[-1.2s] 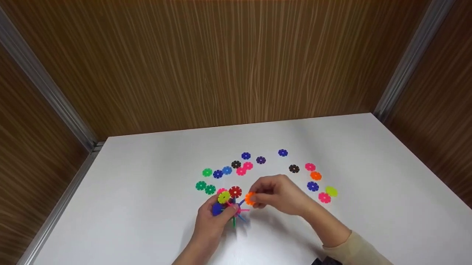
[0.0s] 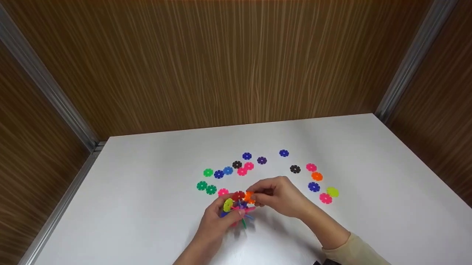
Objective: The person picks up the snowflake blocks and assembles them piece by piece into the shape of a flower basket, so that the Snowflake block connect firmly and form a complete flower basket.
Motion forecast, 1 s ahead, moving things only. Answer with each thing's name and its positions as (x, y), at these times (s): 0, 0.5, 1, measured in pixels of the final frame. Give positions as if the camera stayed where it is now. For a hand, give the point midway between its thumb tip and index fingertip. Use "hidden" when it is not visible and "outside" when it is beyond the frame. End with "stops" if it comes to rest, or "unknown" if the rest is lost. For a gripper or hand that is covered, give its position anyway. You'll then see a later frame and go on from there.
right hand: (252, 195) (271, 181) (317, 182)

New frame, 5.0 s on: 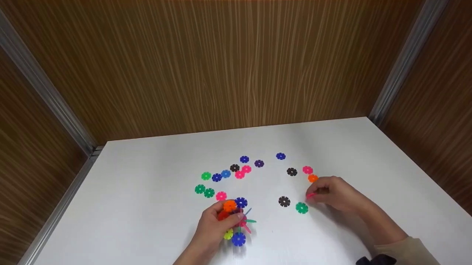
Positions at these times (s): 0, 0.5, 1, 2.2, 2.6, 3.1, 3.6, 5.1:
yellow snowflake block: (229, 234) (227, 233) (228, 234) (244, 239) (242, 237) (243, 236) (245, 235) (239, 232)
red snowflake block: (223, 215) (222, 215) (222, 215) (232, 234) (231, 232) (231, 231) (232, 231) (227, 233)
orange snowflake block: (230, 205) (227, 205) (228, 205) (228, 215) (226, 212) (225, 212) hidden (216, 217)
blue snowflake block: (241, 202) (238, 202) (239, 201) (235, 207) (232, 205) (231, 204) (228, 206) (219, 209)
pink snowflake block: (310, 196) (255, 201) (251, 204) (247, 204) (245, 200) (244, 200) (239, 199) (230, 199)
yellow snowflake block: (329, 193) (329, 193) (329, 193) (329, 193) (329, 193) (325, 187) (257, 198) (241, 200)
right hand: (310, 196) (258, 200) (255, 203) (279, 183) (327, 184) (323, 188) (262, 199) (286, 174)

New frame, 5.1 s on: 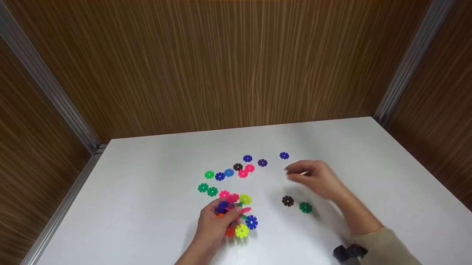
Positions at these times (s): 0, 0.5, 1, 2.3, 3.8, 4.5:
multicolored snowflake block assembly: (237, 216) (238, 215) (238, 213) (241, 218) (243, 201) (241, 206)
orange snowflake block: (220, 216) (219, 215) hidden hidden hidden (222, 201)
pink snowflake block: (233, 198) (233, 198) (229, 196) (231, 203) (243, 208) (240, 216)
yellow snowflake block: (245, 199) (245, 199) (242, 195) (244, 200) (254, 204) (253, 215)
orange snowflake block: hidden (316, 178) (286, 181) (251, 203) (259, 198) (258, 206)
left hand: (242, 201) (241, 201) (239, 198) (243, 203) (236, 189) (236, 191)
right hand: (290, 174) (319, 176) (292, 183) (254, 203) (258, 198) (282, 188)

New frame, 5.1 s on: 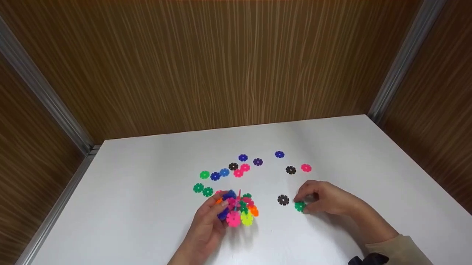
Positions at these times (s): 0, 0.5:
green snowflake block: (300, 206) (291, 197)
right hand: (302, 204) (293, 194)

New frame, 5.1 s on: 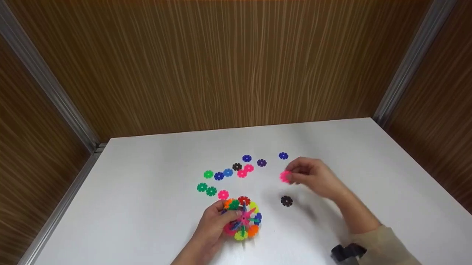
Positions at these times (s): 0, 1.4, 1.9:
pink snowflake block: (285, 177) (247, 205) (242, 202)
right hand: (290, 174) (260, 186) (298, 166)

